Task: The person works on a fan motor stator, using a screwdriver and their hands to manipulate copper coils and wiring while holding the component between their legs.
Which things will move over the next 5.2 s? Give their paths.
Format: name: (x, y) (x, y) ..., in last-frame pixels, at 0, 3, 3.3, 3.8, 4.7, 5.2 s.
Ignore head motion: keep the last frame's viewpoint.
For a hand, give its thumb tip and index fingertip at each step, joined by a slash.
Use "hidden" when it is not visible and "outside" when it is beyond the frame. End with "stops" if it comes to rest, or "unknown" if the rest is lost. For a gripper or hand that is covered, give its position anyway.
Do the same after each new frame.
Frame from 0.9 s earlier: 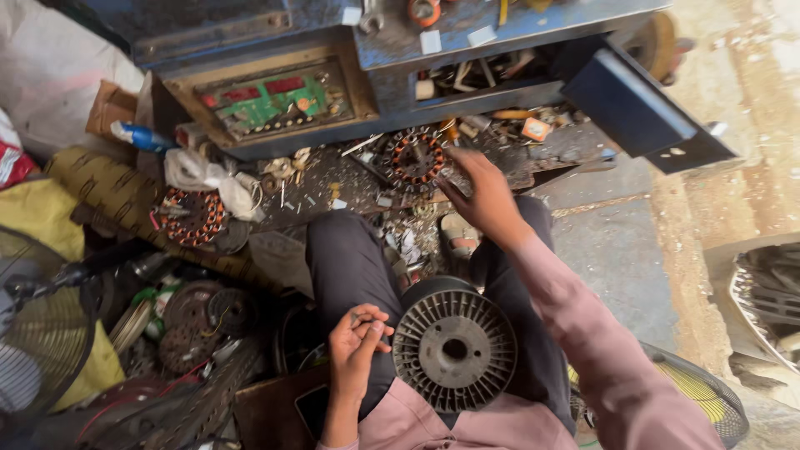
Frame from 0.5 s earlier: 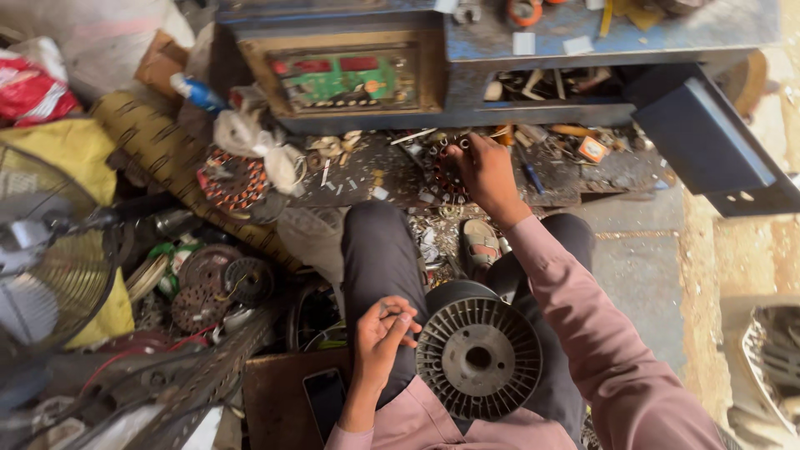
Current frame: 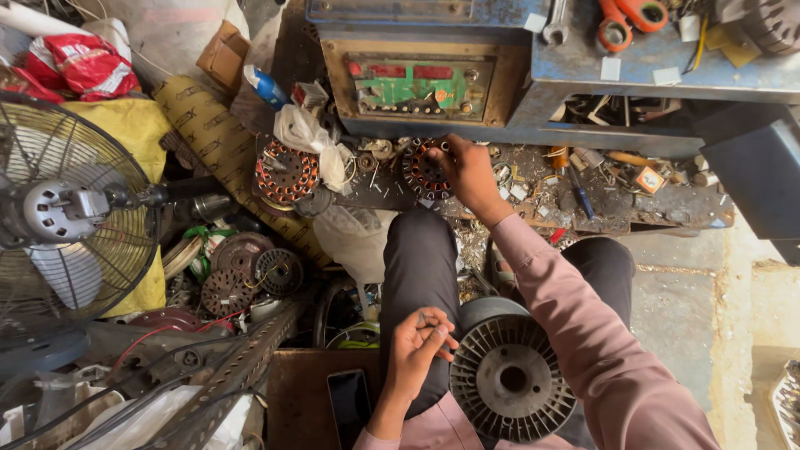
dark stator with copper coils: (429, 169) (378, 151) stops
stator with two rings of copper coils: hidden outside outside (389, 100) outside outside
left hand: (443, 327)/(446, 319) outside outside (378, 20)/(369, 13) outside outside
right hand: (428, 151)/(438, 143) (536, 174)/(514, 160) (535, 184)/(517, 168) (550, 237)/(534, 220) (535, 236)/(521, 220) (540, 238)/(526, 220)

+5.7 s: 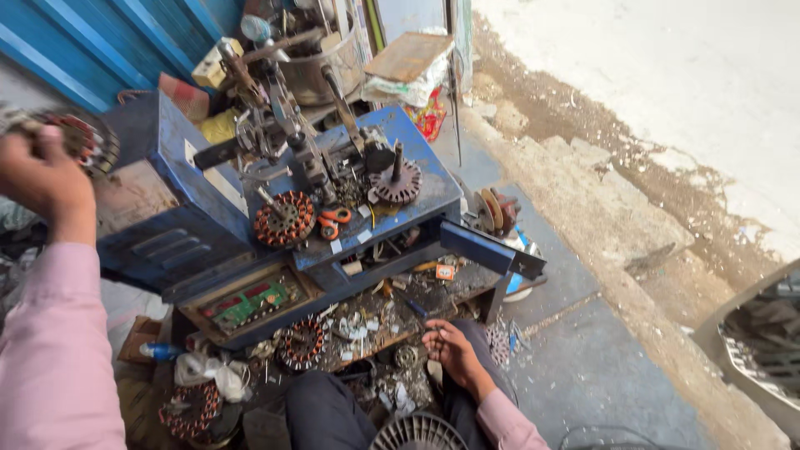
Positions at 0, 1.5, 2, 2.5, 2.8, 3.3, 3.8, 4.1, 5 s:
stator with one inner ring of copper coils: (78, 141) (429, 440) (417, 435) (421, 437) (421, 437) (416, 436) (416, 436) (409, 430) (423, 437)
left hand: (46, 134)/(40, 125) (389, 449)/(393, 426) outside/(386, 437) outside/(377, 445) outside/(380, 446) outside/(376, 446) outside/(376, 447) outside/(368, 441) (407, 447)/(380, 421)
right hand: (440, 329)/(426, 320) (442, 427)/(438, 409) (424, 446)/(424, 438) (431, 442)/(448, 411) (430, 442)/(445, 412) (417, 440)/(432, 426) (421, 441)/(432, 426) (409, 428)/(421, 412) outside/(423, 447)

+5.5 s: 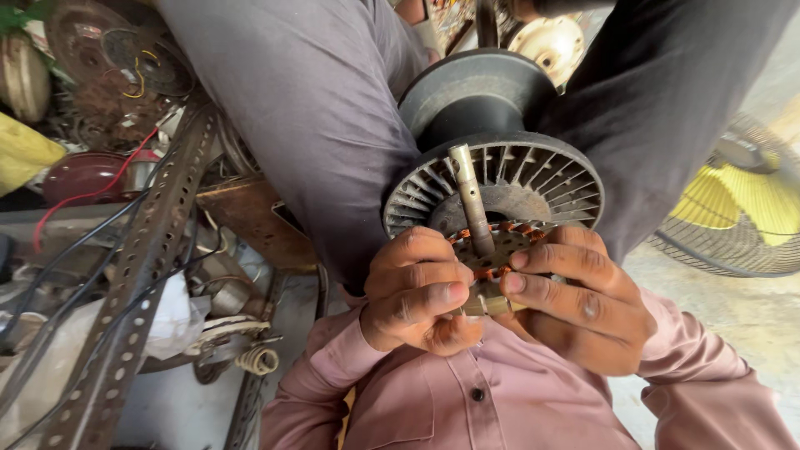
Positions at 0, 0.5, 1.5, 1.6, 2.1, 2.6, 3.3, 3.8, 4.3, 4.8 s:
stator with one inner ring of copper coils: (492, 265) (499, 260) (515, 298) (511, 302) (508, 290) (517, 291) (517, 295) (516, 293) (520, 292) (519, 286)
blue-handled screwdriver: hidden hidden outside outside outside (662, 412) outside outside outside outside
left hand: (477, 308)/(460, 285) (487, 309)/(463, 281) (489, 309)/(469, 287) (486, 311)/(465, 289) (492, 300)/(450, 297) (498, 303)/(481, 301) (501, 304)/(486, 302) (502, 303)/(487, 300) (503, 304)/(485, 298) (501, 298)/(476, 288)
right hand: (494, 307)/(530, 305) (492, 301)/(546, 309) outside outside outside outside/(741, 449) (620, 447)/outside (638, 441)/outside outside outside

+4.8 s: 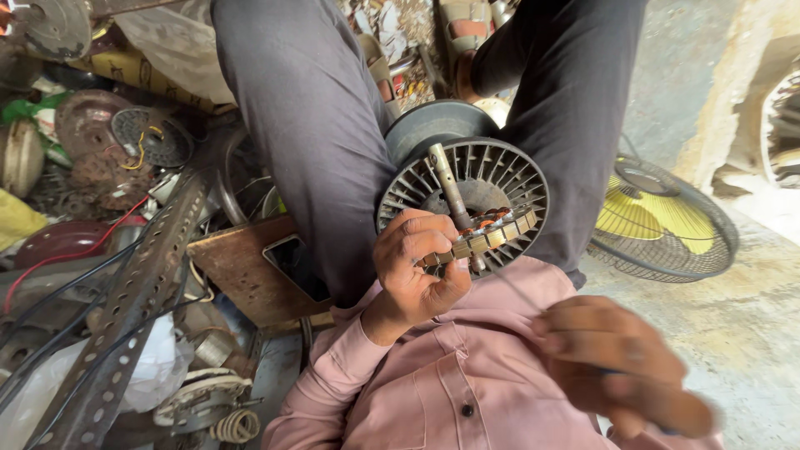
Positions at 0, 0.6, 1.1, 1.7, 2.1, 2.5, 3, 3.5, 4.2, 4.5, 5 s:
stator with one inner ring of copper coils: (476, 238) (480, 229) (475, 224) (476, 219) (470, 210) (465, 224) (466, 220) (458, 210) stops
blue-handled screwdriver: (588, 354) (604, 261) (576, 234) (664, 210) (669, 198) (645, 180) (646, 178) (596, 242) (558, 231) (549, 242) (563, 207)
left hand: (465, 254)/(442, 243) (461, 248)/(438, 237) (465, 244)/(446, 233) (463, 255)/(441, 229) (480, 274)/(415, 215) (448, 270)/(437, 261) (447, 266)/(439, 259) (466, 261)/(420, 239) (450, 263)/(421, 254) (451, 264)/(420, 256) (454, 259)/(426, 252)
right hand: (610, 409)/(599, 373) (631, 271)/(641, 258) (618, 227)/(623, 224) (731, 209)/(692, 204) (726, 204)/(678, 205) (704, 185)/(669, 177) (702, 190)/(675, 185) (582, 292)/(613, 251) (594, 268)/(589, 241) (581, 282)/(588, 251) (542, 249)/(519, 229)

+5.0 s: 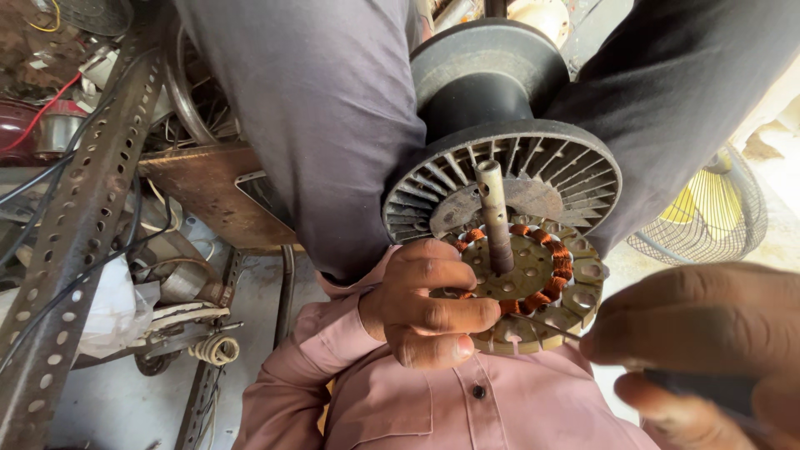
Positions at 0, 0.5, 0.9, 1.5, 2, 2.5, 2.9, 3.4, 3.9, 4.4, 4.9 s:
stator with one inner ring of copper coils: (512, 281) (508, 280) (509, 285) (506, 286) (507, 269) (515, 307) (519, 305) (529, 301) (531, 300) (534, 311) (523, 318)
blue-handled screwdriver: (675, 379) (736, 279) (742, 267) (744, 302) (652, 302) (570, 302) (564, 258) hidden hidden hidden (554, 320)
left hand: (490, 327)/(464, 340) (497, 328)/(458, 330) (503, 324)/(452, 318) (496, 309)/(425, 281) (511, 301)/(464, 273) (527, 326)/(502, 320) (517, 323)/(506, 326) (507, 320)/(519, 322) (510, 323)/(515, 322) (522, 340)/(511, 339) (514, 348)/(508, 334)
right hand: (616, 388)/(588, 340) outside/(786, 293) outside/(792, 283) (724, 307)/(742, 293) (557, 286)/(574, 292) (567, 310)/(590, 314) (556, 290)/(578, 289) (562, 300)/(581, 293) (569, 309)/(590, 307) (569, 311)/(593, 319) (555, 308)/(579, 315)

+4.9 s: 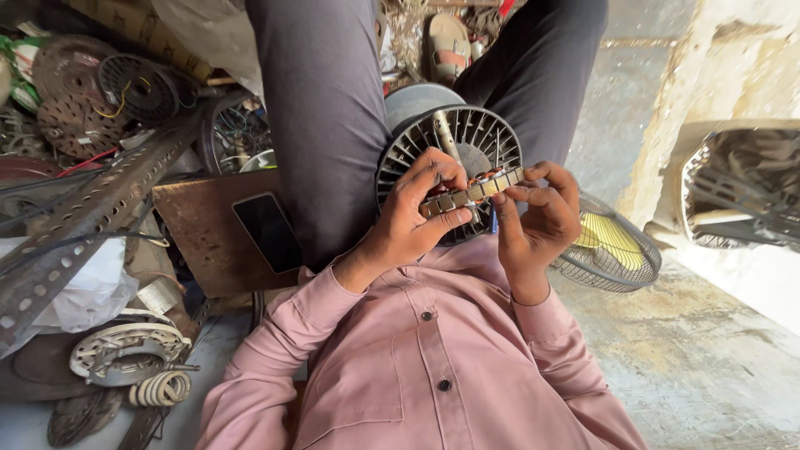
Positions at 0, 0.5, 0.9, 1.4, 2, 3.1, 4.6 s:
stator with one inner ring of copper coils: (471, 193) (467, 203) (466, 203) (463, 199) (452, 171) (484, 198) (458, 190)
left hand: (469, 214)/(461, 187) (471, 223)/(459, 195) (473, 223)/(462, 197) (471, 217)/(462, 185) (431, 200)/(437, 168) (472, 186)/(467, 184) (458, 230)/(441, 185)
right hand: (493, 193)/(509, 193) (486, 210)/(495, 210) (475, 212)/(491, 204) (470, 204)/(496, 190) (463, 199)/(502, 182) (475, 210)/(499, 203) (503, 148)/(510, 131)

